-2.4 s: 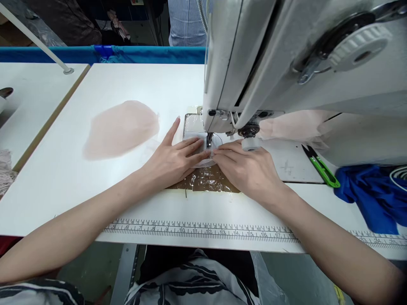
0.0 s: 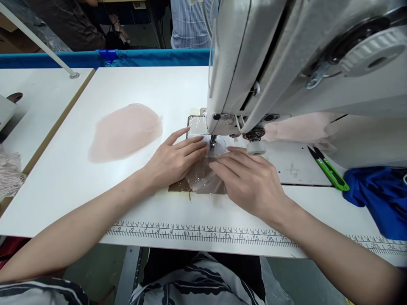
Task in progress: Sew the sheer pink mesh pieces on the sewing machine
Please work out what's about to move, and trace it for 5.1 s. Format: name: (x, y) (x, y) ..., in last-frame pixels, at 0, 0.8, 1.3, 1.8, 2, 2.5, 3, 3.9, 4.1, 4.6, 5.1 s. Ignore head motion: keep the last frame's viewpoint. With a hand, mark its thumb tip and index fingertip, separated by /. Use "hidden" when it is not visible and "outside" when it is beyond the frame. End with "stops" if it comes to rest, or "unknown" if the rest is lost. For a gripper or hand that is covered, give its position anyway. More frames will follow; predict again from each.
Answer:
sheer pink mesh piece: (205, 169) (212, 164) (212, 164) (212, 162) (212, 160) (212, 156) (212, 155) (210, 146) (209, 144) (208, 141) (204, 135)
left hand: (198, 155)/(210, 150) (197, 162)/(213, 155) (200, 164)/(213, 155) (199, 162)/(212, 153) (199, 163)/(213, 152) (200, 165)/(211, 156) (200, 166)/(210, 155) (200, 167)/(213, 157) (199, 164)/(212, 153) (200, 159)/(212, 148) (199, 153)/(209, 141)
right hand: (225, 166)/(209, 168) (220, 158)/(217, 145) (220, 157)/(218, 149) (220, 157)/(218, 141) (219, 162)/(218, 147) (224, 163)/(219, 167) (226, 163)/(219, 168) (222, 162)/(217, 163) (223, 162)/(216, 162) (218, 163)/(214, 157) (220, 160)/(215, 153)

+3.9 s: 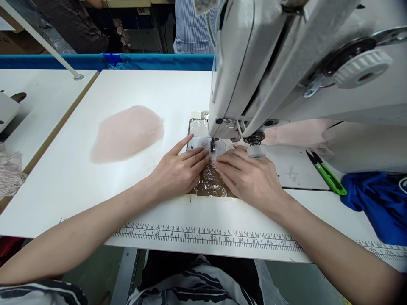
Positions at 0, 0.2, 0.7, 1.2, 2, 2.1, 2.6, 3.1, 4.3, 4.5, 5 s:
sheer pink mesh piece: (211, 149) (210, 147) (209, 144) (205, 139) (233, 211) (221, 196) (223, 245) (189, 211) (124, 136) stops
left hand: (201, 169)/(213, 160) (200, 167)/(213, 156) (201, 162)/(213, 151) (200, 155)/(210, 144) (210, 179)/(216, 176) (206, 175)/(209, 182) outside (180, 220)/(189, 197) (108, 126)/(106, 110) (104, 122)/(110, 107) (109, 82)/(123, 86)
right hand: (223, 165)/(217, 166) (223, 165)/(216, 164) (219, 166)/(215, 160) (220, 163)/(216, 156) (224, 202)/(216, 198) (231, 201)/(221, 191) (220, 184)/(208, 189) (206, 203)/(193, 194) (142, 141)/(146, 114) (152, 138)/(155, 113) (277, 156)/(255, 148)

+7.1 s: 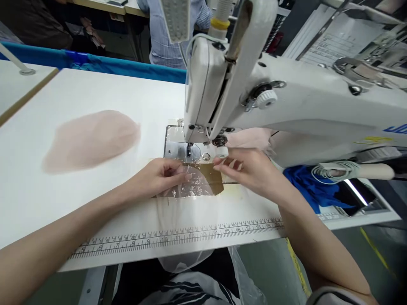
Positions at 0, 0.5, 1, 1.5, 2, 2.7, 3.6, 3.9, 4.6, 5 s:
sheer pink mesh piece: (184, 212) (186, 210) (189, 206) (191, 209) (190, 210) (188, 212) (191, 198) (191, 192) (193, 189) (193, 184)
left hand: (194, 176)/(172, 184) (193, 171)/(180, 182) (184, 170)/(186, 171) (183, 170)/(184, 172) (187, 171)/(181, 174) (185, 178)/(181, 183) (188, 173)/(193, 165) (189, 174)/(191, 163) (190, 172)/(192, 162) (189, 169)/(192, 159)
right hand: (218, 166)/(216, 169) (187, 180)/(188, 172) (194, 173)/(192, 174) (195, 170)/(191, 172) (195, 172)/(190, 174) (192, 175)/(190, 179) (197, 167)/(194, 159) (200, 165)/(195, 157) (202, 164)/(196, 155) (201, 162)/(197, 151)

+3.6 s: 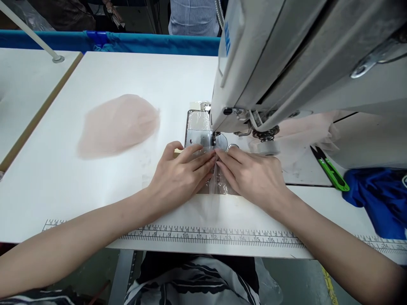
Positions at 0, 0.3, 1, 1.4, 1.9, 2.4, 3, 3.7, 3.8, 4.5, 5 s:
sheer pink mesh piece: (213, 197) (214, 190) (216, 187) (216, 180) (213, 172) (215, 172) (213, 159) (213, 164) (214, 162) (215, 151) (214, 149)
left hand: (212, 168)/(217, 159) (212, 169)/(215, 157) (213, 167)/(216, 155) (212, 164)/(216, 152) (208, 195)/(209, 178) (209, 188)/(201, 186) (217, 168)/(193, 178) (205, 181)/(217, 172) (205, 179)/(217, 169) (206, 159)/(211, 155) (205, 154)/(213, 153)
right hand: (222, 161)/(218, 151) (225, 159)/(219, 148) (227, 157)/(220, 145) (227, 155)/(222, 141) (224, 184)/(222, 177) (224, 188)/(226, 177) (232, 160)/(222, 161) (231, 172)/(222, 177) (231, 170)/(222, 175) (227, 157)/(219, 156) (228, 150)/(224, 153)

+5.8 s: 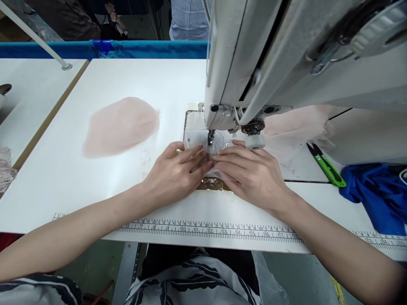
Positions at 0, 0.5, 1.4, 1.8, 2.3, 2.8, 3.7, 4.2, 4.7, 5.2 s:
sheer pink mesh piece: (210, 157) (209, 148) (207, 146) (205, 140) (205, 137) (204, 144) (206, 167) (207, 166) (207, 163) (209, 162)
left hand: (204, 170)/(214, 162) (203, 156)/(214, 150) (206, 164)/(212, 156) (207, 159)/(211, 150) (207, 160)/(210, 147) (203, 157)/(199, 152) (204, 163)/(211, 151) (205, 164)/(211, 150) (205, 163)/(210, 149) (208, 195)/(212, 164)
right hand: (222, 165)/(214, 169) (222, 154)/(215, 157) (219, 157)/(215, 157) (220, 153)/(214, 151) (220, 151)/(214, 149) (225, 160)/(207, 156) (219, 158)/(215, 146) (218, 158)/(216, 148) (218, 157)/(217, 148) (218, 163)/(215, 158)

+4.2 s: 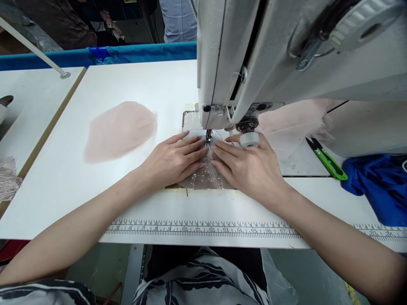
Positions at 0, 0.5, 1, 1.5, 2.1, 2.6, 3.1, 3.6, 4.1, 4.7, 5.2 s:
sheer pink mesh piece: (206, 166) (206, 163) (208, 161) (210, 163) (210, 161) (207, 153) (206, 146) (200, 134) (199, 132) (195, 125) (192, 121)
left hand: (203, 164)/(209, 150) (203, 163)/(209, 149) (208, 194)/(211, 163) (209, 176)/(210, 161) (204, 169)/(210, 158) (201, 165)/(209, 155) (200, 165)/(208, 155) (203, 165)/(207, 153) (205, 167)/(206, 152) (204, 158)/(205, 142) (203, 155)/(201, 135)
right hand: (217, 157)/(215, 147) (216, 156)/(215, 147) (216, 162)/(214, 157) (218, 166)/(212, 168) (219, 170)/(211, 171) (219, 164)/(212, 164) (217, 162)/(210, 161) (217, 161)/(209, 157) (215, 161)/(209, 155) (214, 157)/(209, 149) (219, 155)/(218, 145)

